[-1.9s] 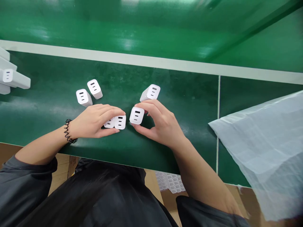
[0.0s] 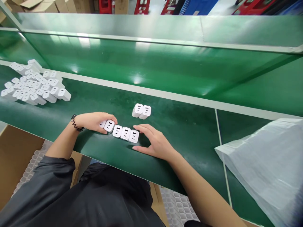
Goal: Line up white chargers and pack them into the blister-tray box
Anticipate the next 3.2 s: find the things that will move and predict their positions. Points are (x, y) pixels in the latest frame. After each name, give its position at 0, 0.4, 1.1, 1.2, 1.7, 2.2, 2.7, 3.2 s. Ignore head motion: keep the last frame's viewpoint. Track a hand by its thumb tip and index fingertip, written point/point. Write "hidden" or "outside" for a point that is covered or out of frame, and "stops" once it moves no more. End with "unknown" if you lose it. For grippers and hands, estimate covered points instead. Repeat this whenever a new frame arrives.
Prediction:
pair of white chargers: (106, 125) (108, 127) (106, 141) (106, 144) (105, 156) (109, 155) (106, 149) (61, 150)
pair of white chargers: (121, 132) (121, 132) (120, 132) (119, 129) (104, 134) (107, 135) (102, 134) (46, 142)
left hand: (107, 132)/(116, 124) (117, 140)/(121, 117) (123, 137)/(121, 125) (122, 136)/(119, 123) (96, 126)/(116, 132) (100, 128)/(116, 132) (106, 149)/(105, 133) (60, 150)/(49, 136)
right hand: (133, 146)/(134, 127) (131, 142)/(130, 127) (130, 142)/(128, 128) (131, 141)/(129, 127) (130, 154)/(134, 136) (112, 153)/(108, 136) (107, 149)/(101, 130) (73, 148)/(66, 131)

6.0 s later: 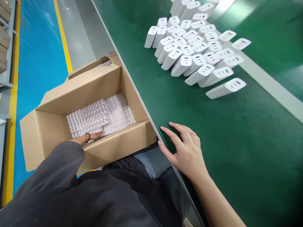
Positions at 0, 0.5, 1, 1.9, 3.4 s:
white charger: outside outside outside (203, 190) hidden
right hand: (161, 139)/(163, 128) (199, 178)/(200, 160) outside (230, 222)/outside (197, 188)/(206, 176)

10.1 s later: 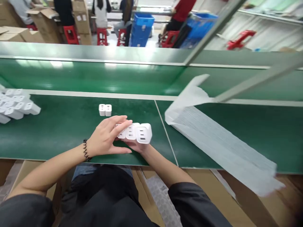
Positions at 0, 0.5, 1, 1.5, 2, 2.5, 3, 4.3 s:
white charger: (156, 165) (121, 145) (86, 124) (87, 126) (87, 128) (86, 123) (88, 124) (92, 131)
white charger: (122, 133) (110, 129) (102, 127) (102, 127) stops
white charger: (132, 132) (103, 128) (110, 132) (111, 127) (112, 126) (112, 126) (112, 126) (118, 125)
white charger: (144, 133) (112, 129) (118, 130) (117, 127) (119, 125) (122, 132) (124, 130) (116, 132)
left hand: (131, 151)/(131, 121) (106, 133)/(108, 117) (109, 134)/(113, 123) (104, 134)/(106, 114) (86, 138)/(98, 118) (81, 124)/(95, 116) (90, 131)/(100, 116) (100, 137)/(107, 121)
right hand: (135, 124)/(122, 124) (109, 130)/(103, 124) (116, 127)/(109, 125) (116, 126)/(110, 122) (121, 123)/(115, 120) (121, 133)/(114, 123) (124, 130)/(117, 127) (116, 134)/(115, 118)

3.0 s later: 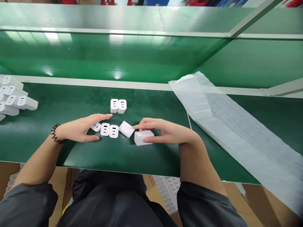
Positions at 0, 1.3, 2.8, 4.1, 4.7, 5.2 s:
white charger: (122, 106) (122, 106) (122, 106) (42, 95) stops
white charger: (96, 127) (100, 134) hidden (82, 130) (86, 129) (94, 131)
white charger: (126, 129) (134, 127) (140, 127) (134, 136) (132, 135) (131, 134)
white charger: (144, 137) (132, 137) (126, 138) (124, 137) (123, 135) (122, 134)
left hand: (98, 135)/(111, 116) (111, 144)/(119, 123) (116, 141)/(118, 127) (50, 96)/(47, 84) (84, 133)/(87, 125) (98, 146)/(107, 120)
right hand: (145, 139)/(133, 131) (130, 138)/(131, 120) (120, 141)/(128, 136) (122, 144)/(120, 132) (128, 146)/(120, 127) (124, 141)/(120, 130)

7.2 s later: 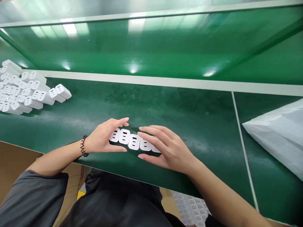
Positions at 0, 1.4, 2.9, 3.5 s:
white charger: (156, 146) (150, 146) stops
white charger: (145, 144) (139, 143) stops
left hand: (127, 152)/(129, 119) (128, 150)/(134, 125) (128, 150)/(135, 127) (126, 150)/(132, 132)
right hand: (139, 153)/(138, 136) (136, 148)/(136, 132) (139, 149)/(138, 136) (139, 150)/(138, 134)

